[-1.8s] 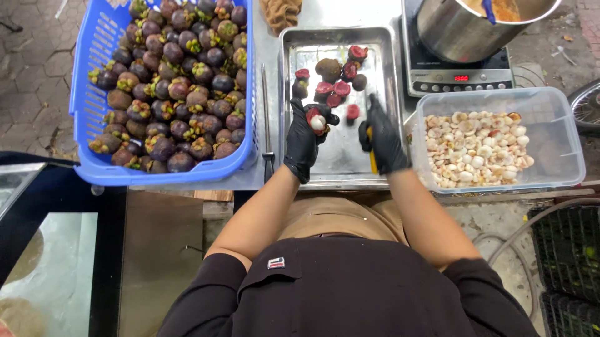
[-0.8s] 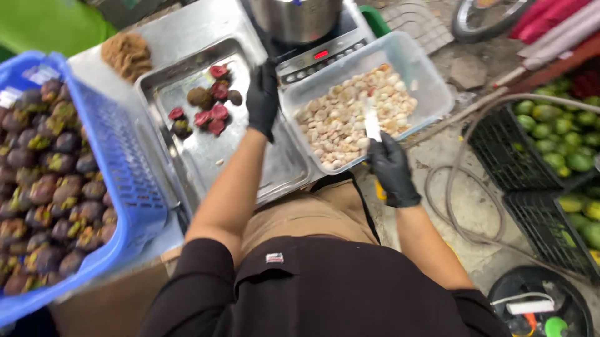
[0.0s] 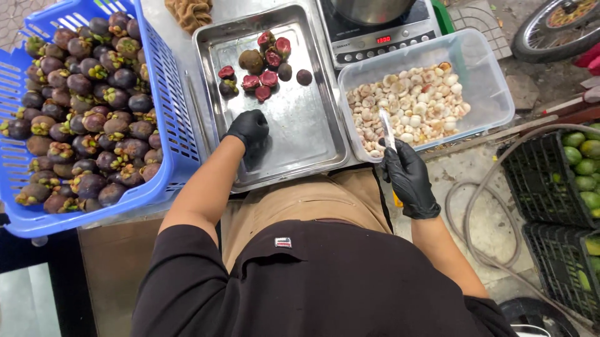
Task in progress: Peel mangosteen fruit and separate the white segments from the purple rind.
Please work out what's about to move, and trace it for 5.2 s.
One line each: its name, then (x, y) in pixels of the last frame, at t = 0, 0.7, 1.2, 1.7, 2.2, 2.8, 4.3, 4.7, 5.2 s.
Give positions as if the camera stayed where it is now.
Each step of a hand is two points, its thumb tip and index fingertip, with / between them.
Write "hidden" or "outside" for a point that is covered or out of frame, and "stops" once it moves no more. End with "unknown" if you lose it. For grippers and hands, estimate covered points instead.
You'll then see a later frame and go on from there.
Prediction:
yellow-handled knife: (390, 145) (372, 174) (277, 156) (212, 172) (248, 174) (185, 199) (269, 125) (268, 115) (320, 135)
purple mangosteen: hidden hidden (67, 181) (197, 131) (204, 131) (126, 182) (197, 126) (213, 131) (296, 103)
mangosteen rind cap: hidden hidden hidden hidden hidden hidden (264, 92) (268, 118) (268, 118)
left hand: (266, 126)/(264, 123) (97, 116)/(83, 100) (66, 175)/(68, 168) (156, 124)/(201, 118) (222, 138)/(211, 115) (140, 186)/(117, 165) (161, 116)/(198, 110) (174, 122)/(217, 113) (274, 91)/(301, 88)
right hand: (387, 152)/(380, 143) (359, 151)/(355, 143) (274, 149)/(264, 148) (195, 166)/(188, 121) (226, 149)/(216, 116) (149, 186)/(128, 162) (266, 99)/(272, 127) (260, 100)/(256, 112) (328, 150)/(327, 137)

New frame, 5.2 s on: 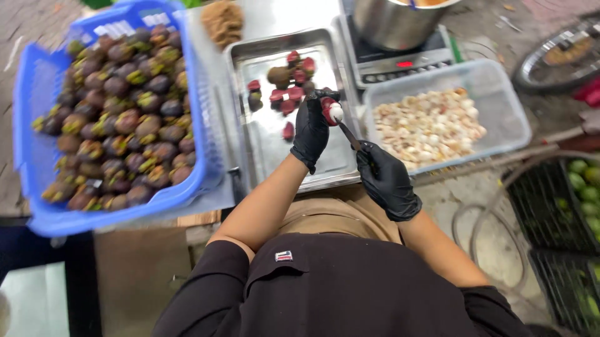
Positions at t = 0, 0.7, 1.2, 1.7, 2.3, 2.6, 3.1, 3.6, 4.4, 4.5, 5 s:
yellow-handled knife: (354, 142) (454, 141) (438, 138) (440, 150) (436, 139) (436, 135) (432, 131) (446, 141) (424, 158) (399, 147) (348, 163)
purple mangosteen: (331, 111) (413, 114) (409, 115) (418, 130) (416, 117) (420, 117) (412, 110) (397, 106) (306, 109) (297, 109) (297, 109)
left hand: (314, 98)/(335, 99) (406, 100)/(417, 103) (396, 91)/(418, 107) (412, 108)/(426, 120) (406, 103)/(417, 103) (408, 103)/(423, 102) (404, 101)/(414, 96) (381, 91)/(394, 89) (328, 97)/(302, 70) (306, 77)/(286, 42) (109, 165)/(94, 157)
right hand: (362, 157)/(360, 144) (447, 150)/(447, 140) (443, 156)/(442, 143) (455, 169)/(443, 150) (437, 159)/(438, 136) (441, 157)/(437, 135) (433, 149)/(430, 138) (447, 153)/(448, 141) (421, 176)/(428, 151) (405, 173)/(402, 156) (352, 175)/(346, 158)

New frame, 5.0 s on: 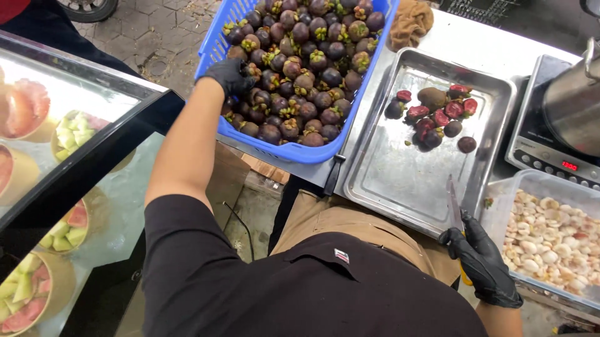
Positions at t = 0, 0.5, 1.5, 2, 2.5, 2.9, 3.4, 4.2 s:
yellow-handled knife: (457, 220) (433, 202) (418, 173) (426, 179) (458, 181) (467, 171) (562, 246) outside
brownish mangosteen: hidden hidden (417, 151) (421, 162) (413, 156) (423, 135) (529, 198) (531, 168)
left hand: (250, 86)/(243, 72) (244, 95)/(244, 85) (438, 168)/(433, 141) (431, 173)/(434, 155) (408, 133)/(421, 143) (411, 109)/(434, 117) (539, 173)/(542, 196) (542, 152)/(544, 160)
right hand: (454, 233)/(456, 213) (436, 219)/(429, 202) (422, 179)/(428, 150) (434, 188)/(433, 155) (470, 173)/(451, 178) (481, 157)/(464, 171) (559, 269)/(571, 254) outside

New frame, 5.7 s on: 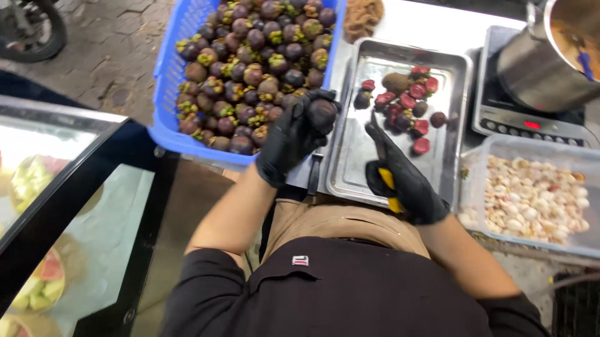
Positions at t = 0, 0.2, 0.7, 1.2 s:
dark purple mangosteen: (322, 113) (356, 130) (372, 139) (383, 139)
left hand: (328, 125)/(327, 95) (357, 118)/(355, 93) (397, 155)/(380, 107) (399, 143)/(394, 122)
right hand: (386, 158)/(367, 132) (385, 151)/(368, 116) (387, 163)/(378, 132) (393, 159)/(391, 133)

